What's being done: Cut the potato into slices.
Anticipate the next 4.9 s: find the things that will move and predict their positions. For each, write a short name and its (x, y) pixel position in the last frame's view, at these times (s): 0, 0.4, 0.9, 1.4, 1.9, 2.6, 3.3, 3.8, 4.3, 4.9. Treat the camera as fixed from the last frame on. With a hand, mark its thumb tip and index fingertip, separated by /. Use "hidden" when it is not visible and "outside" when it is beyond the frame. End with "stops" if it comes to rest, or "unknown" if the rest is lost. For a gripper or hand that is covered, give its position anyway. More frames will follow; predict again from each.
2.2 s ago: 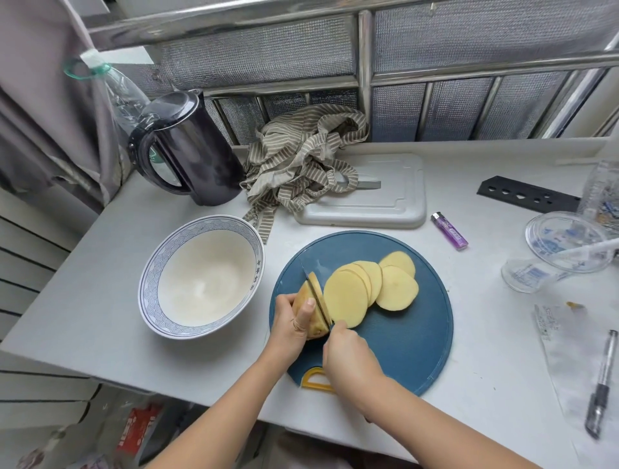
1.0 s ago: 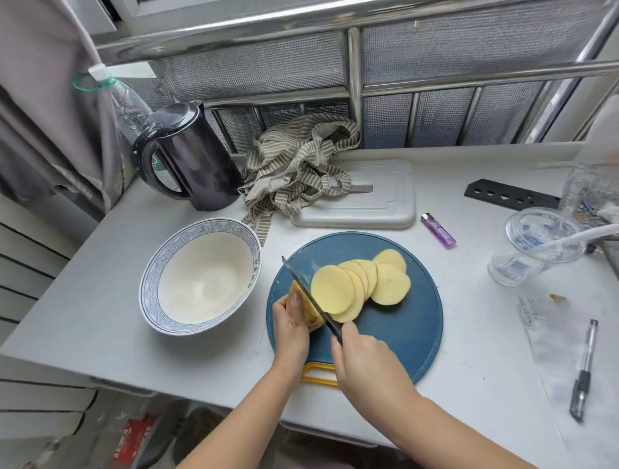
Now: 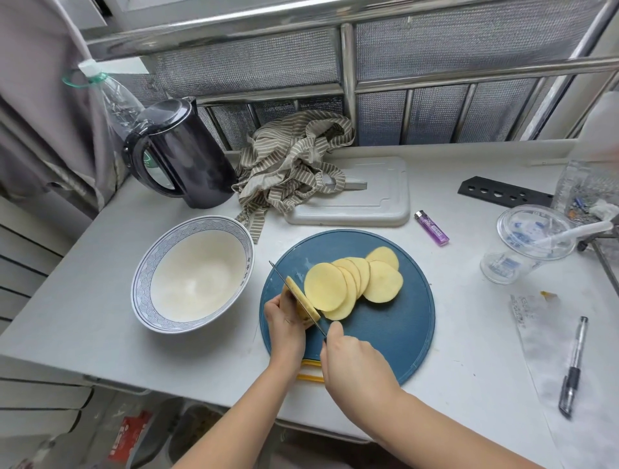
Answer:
black kitchen knife: (307, 312) (311, 305) (308, 301) (313, 314) (310, 307) (314, 286) (303, 314) (302, 309) (311, 307) (302, 299)
left hand: (285, 284)/(297, 307) (297, 285)/(293, 298) (294, 288)/(292, 299) (291, 287)/(291, 295) (294, 292)/(292, 296) (290, 287)/(292, 294) (289, 287)/(295, 318) (292, 296)/(295, 315) (292, 292)/(292, 302) (288, 295)/(288, 304)
right hand: (325, 337)/(330, 339) (330, 330)/(334, 337) (319, 323)/(325, 326) (324, 338)/(331, 343) (323, 333)/(323, 335) (326, 309)/(335, 324) (316, 335)/(325, 342) (335, 343)/(329, 343) (332, 321)/(335, 323) (324, 323)/(333, 333)

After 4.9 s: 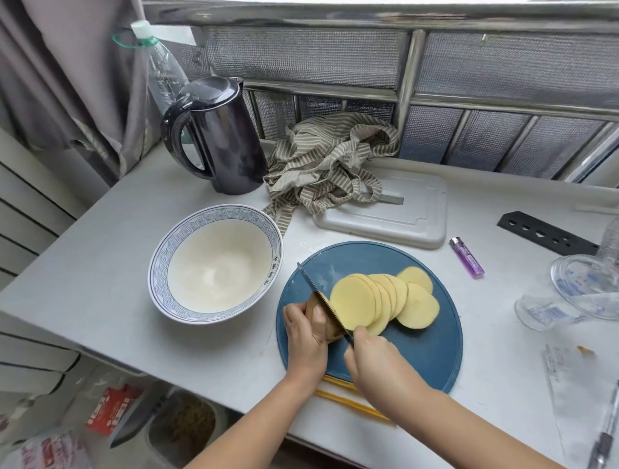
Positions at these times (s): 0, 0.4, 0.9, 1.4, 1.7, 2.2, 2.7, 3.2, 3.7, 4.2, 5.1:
black kitchen knife: (331, 311) (330, 309) (332, 320) (332, 311) (341, 315) (360, 321) (342, 323) (333, 335) (327, 331) (326, 323) (334, 322)
left hand: (320, 307)/(312, 313) (321, 305)/(311, 311) (317, 303)/(313, 306) (319, 305)/(317, 305) (306, 299)/(311, 303) (325, 311)/(316, 302) (318, 304)/(317, 302) (316, 312)/(317, 314) (314, 316)/(313, 324) (314, 315)/(313, 311) (319, 312)/(311, 310)
right hand: (350, 341)/(361, 355) (345, 338)/(352, 345) (349, 351)/(351, 354) (346, 339)/(350, 350) (352, 340)/(362, 357) (373, 343)/(387, 370) (359, 351)/(369, 363) (356, 364)/(365, 364) (360, 368)/(355, 366) (346, 348)/(350, 350) (349, 350)/(354, 353)

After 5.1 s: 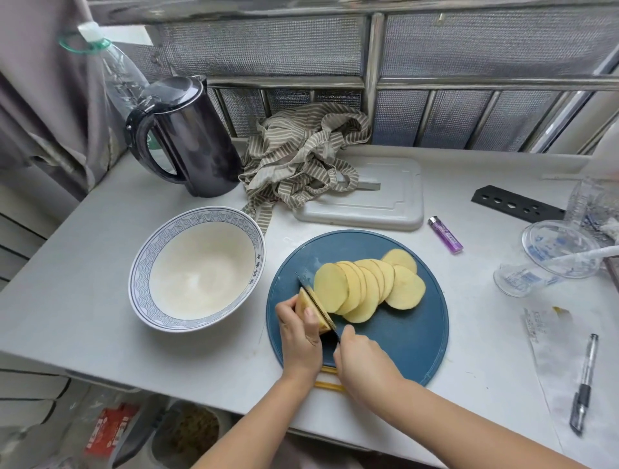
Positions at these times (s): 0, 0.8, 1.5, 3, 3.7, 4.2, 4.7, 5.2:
black kitchen knife: (323, 313) (323, 293) (337, 304) (357, 286) (411, 261) (390, 271) (324, 318) (331, 324)
potato chunk: (312, 311) (309, 307) (311, 303) hidden (289, 321) (289, 321) (286, 318) (300, 326)
thin potato slice: hidden hidden hidden (338, 278) (317, 279) (334, 284) stops
left hand: (307, 305)/(300, 304) (300, 298)/(296, 290) (308, 288)/(303, 287) (338, 295)/(344, 268) (323, 261)/(326, 259) (318, 280)/(305, 260) (304, 328)/(274, 301) (310, 342)/(287, 296)
right hand: (341, 338)/(346, 341) (335, 311)/(340, 324) (353, 301)/(358, 337) (387, 290)/(381, 291) (423, 275)/(443, 294) (399, 290)/(429, 315) (332, 331)/(364, 354) (344, 338)/(374, 366)

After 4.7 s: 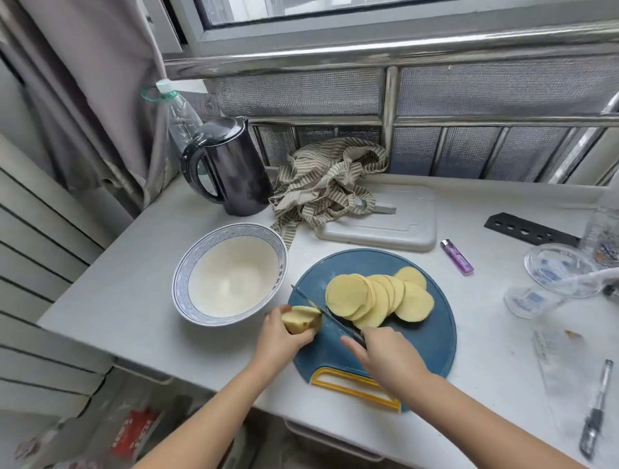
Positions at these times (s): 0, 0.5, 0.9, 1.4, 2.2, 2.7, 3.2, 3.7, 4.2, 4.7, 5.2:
black kitchen knife: (335, 320) (341, 326) (336, 320) (344, 317) (336, 319) (339, 329) (339, 329) (338, 328) (332, 332) (327, 330) (327, 318)
potato chunk: (302, 320) (314, 328) (313, 311) (326, 315) (325, 321) (327, 321) (324, 324) stops
left hand: (317, 332)/(292, 306) (322, 344)/(304, 302) (313, 301)/(317, 298) (342, 313)/(318, 298) (326, 314)/(317, 305) (331, 318)/(317, 306) (327, 320)/(316, 308) (331, 316)/(316, 311) (325, 322)/(314, 315) (322, 326)/(314, 316) (333, 328)/(316, 315)
right hand: (341, 333)/(369, 354) (352, 340)/(378, 368) (343, 330)/(361, 356) (359, 335)/(376, 365) (355, 346)/(372, 367) (373, 366)/(369, 368) (365, 360)/(369, 371) (365, 357)/(366, 372) (346, 354)/(362, 374) (341, 354)/(363, 379) (338, 342)/(356, 368)

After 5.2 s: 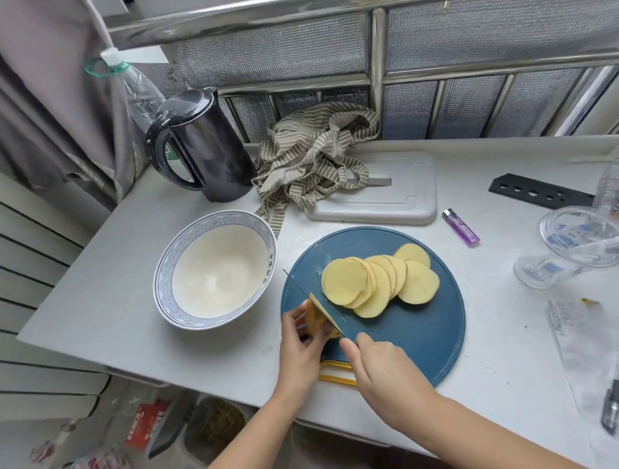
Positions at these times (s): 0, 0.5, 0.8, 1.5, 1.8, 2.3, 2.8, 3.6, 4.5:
black kitchen knife: (324, 313) (331, 328) (326, 323) (332, 335) (326, 329) (322, 319) (322, 302) (333, 276) (324, 316)
left hand: (333, 321)/(313, 307) (328, 323)/(314, 310) (321, 320)/(312, 307) (324, 319)/(311, 305) (314, 315)/(310, 305) (322, 318)/(311, 305) (312, 310)/(305, 305) (318, 305)/(303, 300) (311, 308)/(307, 306)
right hand: (339, 339)/(361, 365) (376, 370)/(367, 372) (358, 362)/(357, 365) (376, 381)/(362, 378) (339, 350)/(353, 368) (326, 331)/(338, 353) (337, 310)/(357, 340) (349, 286)/(368, 315) (343, 345)/(363, 353)

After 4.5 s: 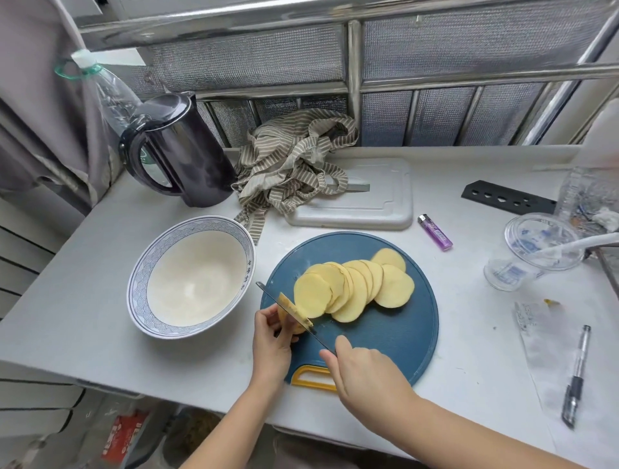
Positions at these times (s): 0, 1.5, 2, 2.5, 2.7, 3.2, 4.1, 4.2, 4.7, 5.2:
black kitchen knife: (301, 322) (298, 315) (297, 312) (302, 310) (299, 313) (290, 306) (285, 299) (280, 287) (278, 289) (301, 306)
left hand: (290, 314)/(286, 312) (294, 312)/(287, 308) (297, 308)/(285, 309) (298, 310)/(288, 310) (295, 312)/(287, 312) (293, 317)/(285, 314) (298, 319)/(289, 312) (298, 312)/(290, 309) (305, 308)/(285, 301) (296, 308)/(287, 304)
right hand: (319, 352)/(339, 359) (318, 339)/(339, 363) (317, 334)/(335, 358) (323, 334)/(338, 360) (316, 337)/(333, 362) (294, 323)/(311, 335) (304, 328)/(316, 344) (308, 323)/(319, 342) (308, 322)/(325, 339) (314, 323)/(329, 344)

